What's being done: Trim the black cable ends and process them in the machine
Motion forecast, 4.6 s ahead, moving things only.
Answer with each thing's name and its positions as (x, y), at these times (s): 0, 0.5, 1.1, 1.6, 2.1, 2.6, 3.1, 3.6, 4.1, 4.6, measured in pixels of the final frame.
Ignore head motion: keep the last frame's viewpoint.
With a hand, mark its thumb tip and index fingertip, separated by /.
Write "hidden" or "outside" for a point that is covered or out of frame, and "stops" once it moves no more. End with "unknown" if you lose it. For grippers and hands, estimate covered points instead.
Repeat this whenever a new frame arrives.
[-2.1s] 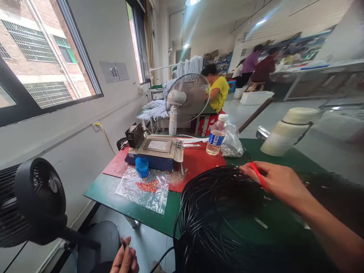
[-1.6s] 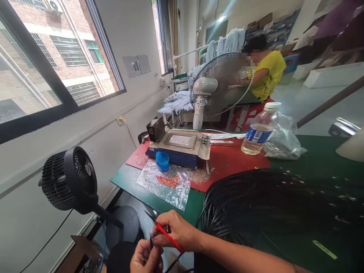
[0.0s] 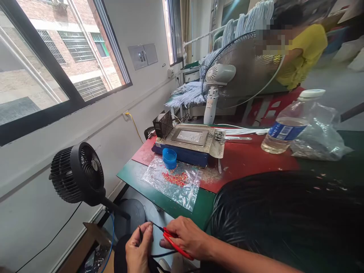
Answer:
red-handled scissors: (171, 239) (173, 225) (174, 228) (176, 228) (176, 231) (178, 234) (176, 232) (176, 229) (176, 230) (175, 226)
black cable: (161, 255) (168, 255) (173, 260) (175, 259) (172, 260) (173, 261) (172, 258) (172, 255) (172, 256) (174, 258)
left hand: (150, 226)/(149, 223) (157, 225)/(157, 222) (161, 230)/(162, 231) (162, 233)/(164, 234) (164, 237)/(165, 234) (165, 237)/(168, 237) (164, 238)/(166, 235) (161, 233)/(165, 237) (159, 232)/(159, 231) (161, 233)/(159, 231)
right hand: (161, 243)/(180, 242) (160, 226)/(171, 239) (162, 232)/(173, 240) (165, 227)/(174, 246) (164, 230)/(177, 250) (162, 231)/(179, 255) (163, 231)/(177, 250) (164, 223)/(174, 246) (162, 230)/(174, 246) (163, 221)/(172, 239)

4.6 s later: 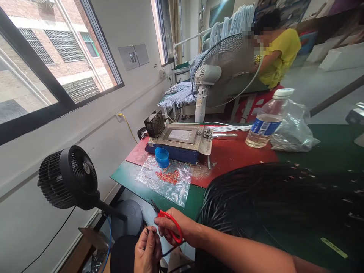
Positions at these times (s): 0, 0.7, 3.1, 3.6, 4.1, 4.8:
red-handled scissors: (167, 223) (166, 221) (166, 150) (175, 136) (184, 121) (185, 123)
black cable: (167, 253) (165, 259) (175, 186) (181, 180) (191, 169) (191, 168)
right hand: (155, 219)/(165, 236) (153, 224)/(164, 235) (163, 148)/(168, 153) (171, 131)/(173, 136) (182, 122)/(185, 126) (182, 123)/(186, 127)

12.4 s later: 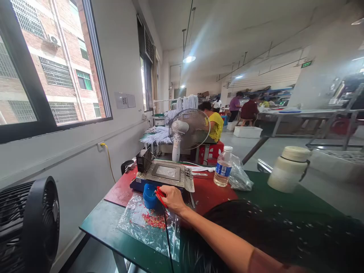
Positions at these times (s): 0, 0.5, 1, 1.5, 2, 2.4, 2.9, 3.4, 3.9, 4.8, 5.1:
red-handled scissors: (160, 196) (229, 194) (205, 226) outside outside outside outside outside outside outside outside
black cable: (168, 237) (213, 232) hidden hidden hidden hidden hidden hidden hidden hidden hidden
right hand: (157, 192)/(162, 200) (229, 194)/(225, 193) unknown

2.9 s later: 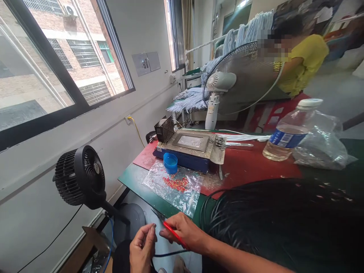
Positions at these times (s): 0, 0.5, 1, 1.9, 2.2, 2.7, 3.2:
black cable: (167, 254) (178, 259) (177, 261) stops
left hand: (154, 228)/(154, 226) (162, 235)/(161, 234) (160, 236)/(163, 235) (157, 235)/(161, 237) (157, 235)/(161, 237) (161, 236)/(164, 239) (159, 236)/(162, 237)
right hand: (161, 232)/(174, 240) (161, 231)/(172, 239) (162, 228)/(175, 247) stops

